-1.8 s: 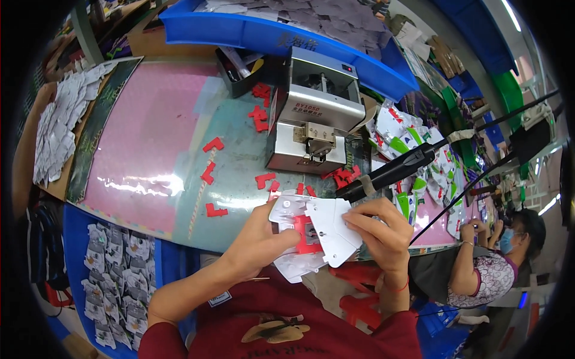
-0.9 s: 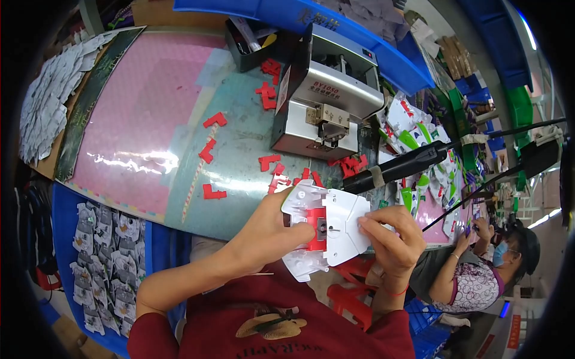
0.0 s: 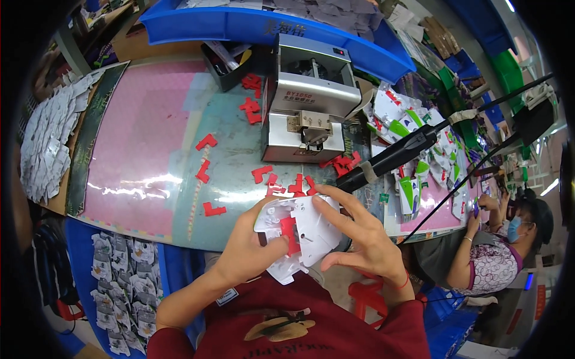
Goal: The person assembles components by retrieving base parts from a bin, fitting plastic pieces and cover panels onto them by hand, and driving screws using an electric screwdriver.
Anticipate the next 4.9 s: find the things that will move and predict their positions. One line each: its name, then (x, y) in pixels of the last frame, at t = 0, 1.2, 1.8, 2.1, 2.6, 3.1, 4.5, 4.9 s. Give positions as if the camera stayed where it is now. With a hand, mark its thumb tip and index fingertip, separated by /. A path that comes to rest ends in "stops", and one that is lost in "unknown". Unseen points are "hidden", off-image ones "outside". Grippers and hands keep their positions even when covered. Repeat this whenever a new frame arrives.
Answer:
white toy wing base with red insert: (287, 237) (260, 221) (251, 206) (249, 200) (253, 199) (259, 202) (280, 214) (281, 210)
white plastic cover panel: (315, 231) (290, 217) (279, 198) (276, 191) (280, 189) (287, 197) (302, 217) (301, 208)
black electric screwdriver: (388, 160) (388, 160) (433, 134) (413, 115) (413, 140) (419, 175) (400, 158) (416, 162)
left hand: (286, 242)/(292, 208) (278, 224)/(273, 200) (271, 213)/(265, 189) (269, 206)/(261, 183) (273, 204)/(264, 181) (279, 208)/(273, 186) (298, 223)/(297, 198) (297, 222)/(299, 204)
right hand: (319, 273)/(313, 208) (389, 182)/(408, 165) (368, 134)/(367, 134) (324, 120)/(330, 119) (329, 161)/(328, 164) (317, 196)/(323, 185) (316, 199)/(321, 179) (323, 186)/(323, 169)

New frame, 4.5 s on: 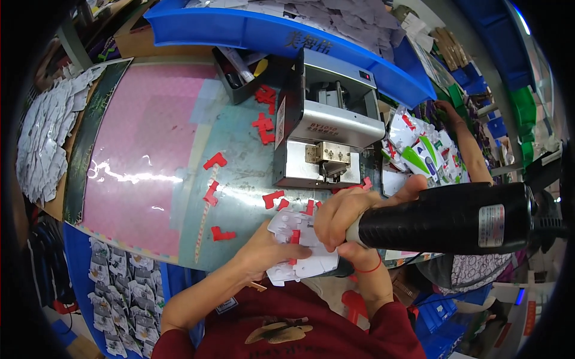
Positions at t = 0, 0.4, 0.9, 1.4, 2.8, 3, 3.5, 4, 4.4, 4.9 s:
white toy wing base with red insert: (292, 242) (292, 238) (274, 228) (280, 232) (307, 268) (319, 271) (447, 252) hidden hidden hidden
white plastic cover panel: (314, 247) (313, 237) (299, 223) (304, 223) (329, 265) (339, 271) hidden hidden hidden hidden
black electric screwdriver: (427, 221) (440, 225) (430, 153) (421, 239) (400, 193) stops
left hand: (310, 253)/(309, 226) (308, 251)/(311, 231) (292, 237)/(288, 212) (299, 236)/(296, 215) (316, 279)/(334, 248) (322, 283)/(346, 256) (321, 297)/(342, 249) (238, 280)/(238, 239) (70, 273)/(68, 255) (137, 291)/(139, 280)
right hand: (341, 252)/(348, 231) (349, 239)/(349, 218) (348, 173)/(351, 171) (331, 279)/(413, 193) (369, 261)/(376, 229) (353, 261)/(352, 252) (455, 263)/(453, 255) (440, 237)/(454, 230) (396, 260)/(389, 259) (308, 277)/(294, 282)

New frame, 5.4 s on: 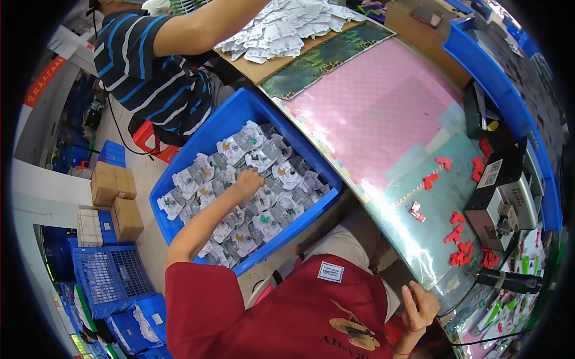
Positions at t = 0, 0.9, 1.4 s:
white base with green circuit board: hidden (397, 215) (458, 252)
left hand: (254, 187)/(255, 187) (365, 225)/(381, 208) (430, 286)/(446, 258)
right hand: (410, 295)/(406, 289) (427, 297)/(426, 289) (454, 287)/(469, 278)

